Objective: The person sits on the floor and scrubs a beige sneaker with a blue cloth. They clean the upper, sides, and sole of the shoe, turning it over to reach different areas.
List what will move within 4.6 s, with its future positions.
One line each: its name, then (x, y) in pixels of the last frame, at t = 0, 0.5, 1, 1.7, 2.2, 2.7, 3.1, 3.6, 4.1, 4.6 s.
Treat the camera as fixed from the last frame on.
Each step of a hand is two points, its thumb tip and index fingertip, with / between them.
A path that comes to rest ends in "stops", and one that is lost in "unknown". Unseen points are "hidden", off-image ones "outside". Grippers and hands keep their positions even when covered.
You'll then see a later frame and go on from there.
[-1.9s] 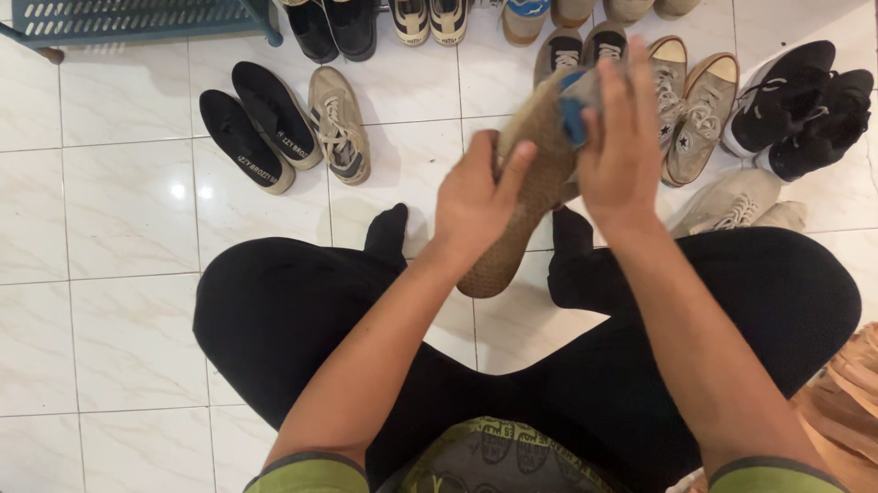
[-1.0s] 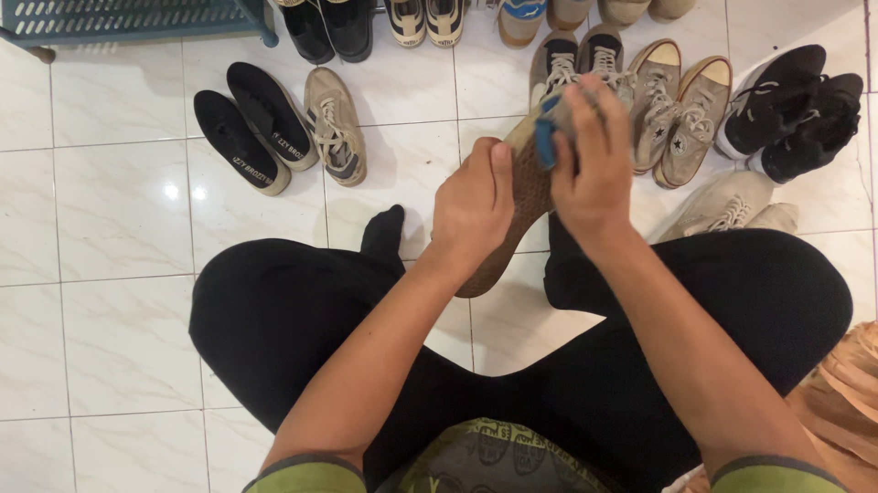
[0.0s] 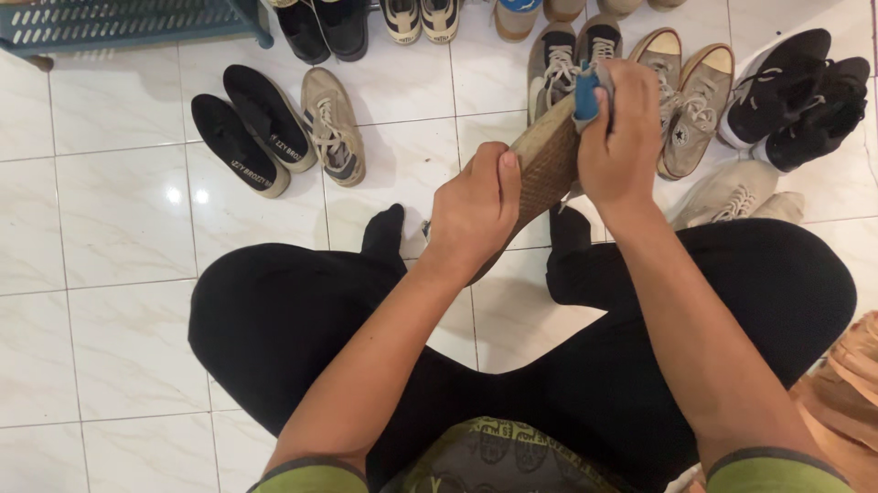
beige sneaker with brown sole: (531, 183) (530, 182) (498, 157) (497, 165) (515, 175) (484, 134) (520, 170) (496, 153) (498, 151) (511, 161)
blue and grey cloth: (590, 99) (584, 101) (497, 168) (508, 153) (568, 98) (486, 170) (570, 97) (501, 139) (504, 141) (555, 94)
left hand: (510, 157)/(505, 157) (509, 148)/(504, 155) (454, 114)/(463, 135) (460, 115)/(467, 141) (490, 125)/(490, 150) (433, 94)/(446, 123) (499, 128)/(498, 145) (463, 107)/(468, 131) (472, 102)/(469, 124) (489, 114)/(484, 139)
right hand: (595, 96)/(601, 61) (589, 93)/(588, 60) (499, 184)/(491, 144) (514, 174)/(519, 120) (569, 114)/(590, 57) (484, 211)/(481, 166) (570, 119)/(595, 59) (506, 179)/(509, 127) (502, 187)/(512, 131) (551, 129)/(577, 65)

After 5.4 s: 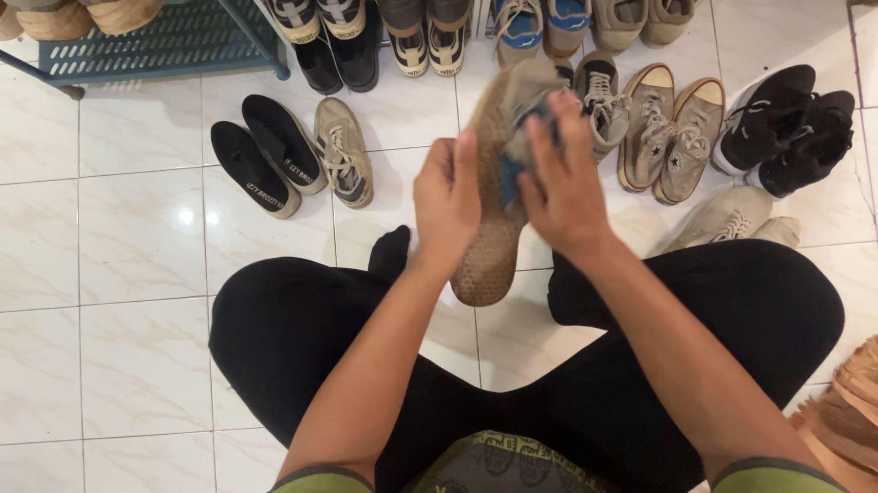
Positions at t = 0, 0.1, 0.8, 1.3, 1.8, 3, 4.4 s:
beige sneaker with brown sole: (498, 181) (505, 190) (493, 180) (476, 161) (512, 189) (502, 189) (482, 161)
blue and grey cloth: (527, 142) (552, 127) (521, 150) (503, 189) (562, 122) (499, 189) (493, 185)
left hand: (466, 135)/(474, 159) (481, 144)/(488, 165) (458, 132)/(466, 165) (418, 124)/(442, 150) (478, 146)/(488, 168) (475, 141)/(482, 173) (465, 138)/(469, 162)
right hand: (523, 175)/(530, 120) (544, 154)/(560, 96) (517, 184)/(524, 132) (494, 223)/(511, 165) (552, 153)/(584, 101) (503, 214)/(496, 166) (492, 224)/(493, 167)

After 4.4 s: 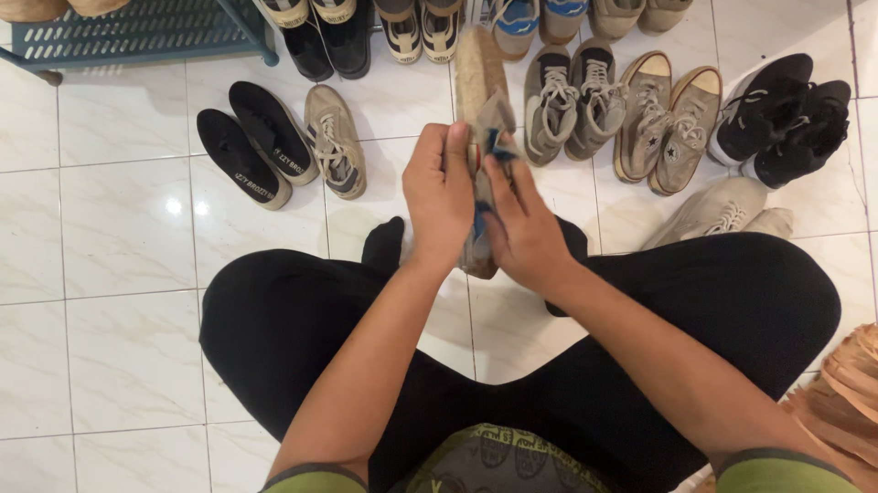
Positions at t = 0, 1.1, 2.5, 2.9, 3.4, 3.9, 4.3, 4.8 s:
beige sneaker with brown sole: (479, 153) (507, 171) (498, 168) (531, 198) (492, 168) (520, 198) (487, 160) (503, 186)
blue and grey cloth: (490, 178) (533, 142) (592, 134) (575, 124) (493, 187) (554, 115) (492, 183) (517, 150)
left hand: (461, 130)/(465, 155) (490, 136)/(494, 159) (462, 127)/(463, 133) (522, 158)/(507, 151) (451, 121)/(457, 121) (504, 145)/(499, 151) (446, 116)/(453, 117) (472, 131)/(477, 136)
right hand: (488, 218)/(490, 160) (536, 171)/(547, 116) (624, 115)/(607, 94) (573, 125)/(604, 92) (490, 209)/(481, 169) (559, 131)/(564, 86) (502, 196)/(489, 159) (526, 172)/(524, 121)

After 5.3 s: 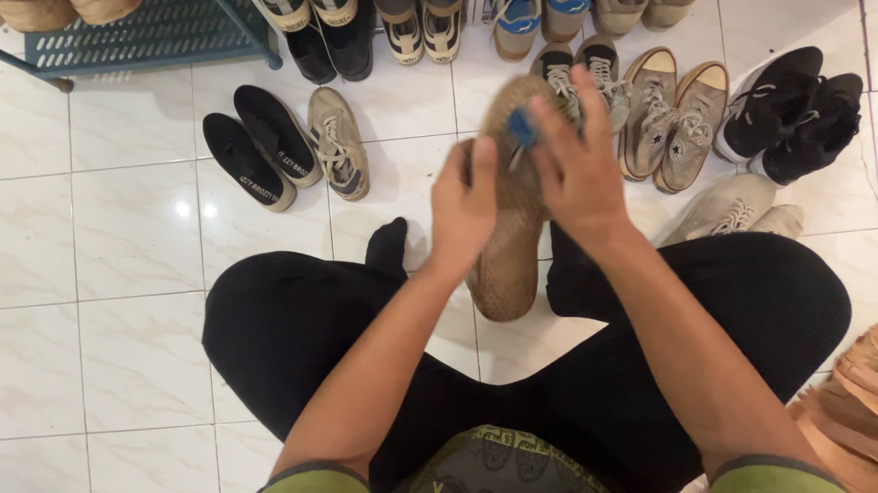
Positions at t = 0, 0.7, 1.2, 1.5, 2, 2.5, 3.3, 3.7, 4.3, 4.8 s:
beige sneaker with brown sole: (510, 196) (500, 187) (488, 175) (507, 195) (490, 175) (512, 188) (495, 182) (502, 187) (524, 209) (496, 178)
blue and grey cloth: (531, 130) (500, 168) (491, 199) (512, 152) (495, 191) (541, 123) (514, 154) (509, 164) (557, 111) (500, 193)
left hand: (486, 142)/(489, 144) (464, 144)/(481, 149) (444, 132)/(465, 134) (478, 147)/(496, 155) (442, 125)/(463, 138) (472, 134)/(488, 130) (453, 127)/(469, 123) (473, 132)/(483, 129) (508, 153)/(511, 150) (455, 131)/(468, 119)
right hand: (541, 147)/(538, 102) (506, 190)/(494, 143) (499, 206)/(478, 176) (526, 169)/(509, 128) (508, 207)/(482, 175) (550, 141)/(540, 102) (527, 168)/(512, 130) (523, 178)/(514, 140) (560, 139)/(554, 94) (497, 211)/(475, 184)

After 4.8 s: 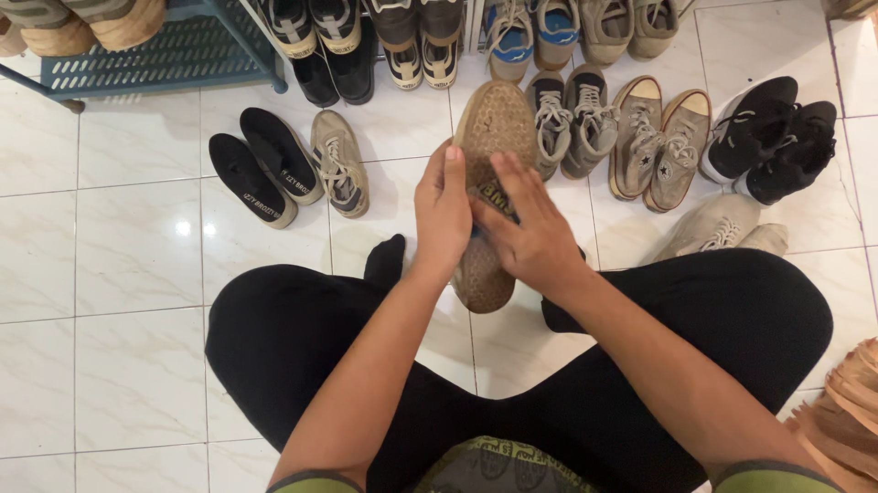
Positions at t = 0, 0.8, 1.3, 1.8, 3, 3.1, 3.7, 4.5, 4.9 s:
beige sneaker with brown sole: (490, 194) (499, 210) (494, 203) (517, 223) (506, 225) (508, 226) (508, 222) (464, 179) (505, 174)
blue and grey cloth: (494, 208) (505, 183) (504, 185) (557, 128) (518, 176) (523, 167) (527, 165) (485, 196) (540, 164)
left hand: (451, 150)/(463, 140) (476, 162)/(483, 146) (469, 150)/(471, 144) (498, 173)/(503, 163) (490, 173)/(499, 169) (495, 175)/(499, 169) (502, 174)/(498, 164) (408, 134)/(437, 141) (501, 174)/(460, 134)
right hand: (491, 225)/(470, 199) (513, 198)/(495, 164) (515, 205)/(499, 168) (565, 146)/(561, 111) (518, 192)/(509, 159) (526, 183)/(517, 150) (529, 185)/(518, 150) (492, 223)/(482, 178) (536, 176)/(547, 139)

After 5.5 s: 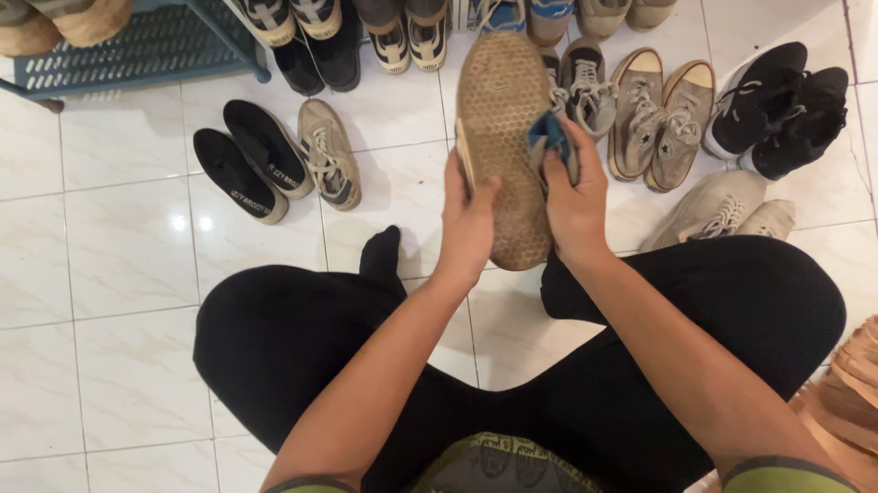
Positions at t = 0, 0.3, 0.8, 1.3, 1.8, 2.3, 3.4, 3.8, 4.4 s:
beige sneaker with brown sole: (506, 151) (503, 155) (476, 131) (520, 149) (491, 125) (507, 140) (516, 155) (515, 140) (491, 103)
blue and grey cloth: (550, 142) (529, 142) (487, 227) (531, 149) (486, 199) (494, 192) (497, 179) (506, 165) (499, 194)
left hand: (494, 175)/(466, 139) (487, 171)/(468, 144) (447, 145)/(446, 132) (486, 163)/(489, 149) (439, 146)/(453, 134) (456, 156)/(473, 139) (467, 158)/(484, 146) (466, 150)/(479, 137) (461, 142)/(445, 108)
right hand: (548, 153)/(555, 121) (540, 155)/(556, 106) (500, 238)/(477, 200) (536, 160)/(529, 116) (497, 206)/(479, 167) (496, 209)/(479, 177) (501, 196)/(486, 160) (523, 178)/(512, 132) (500, 211)/(489, 172)

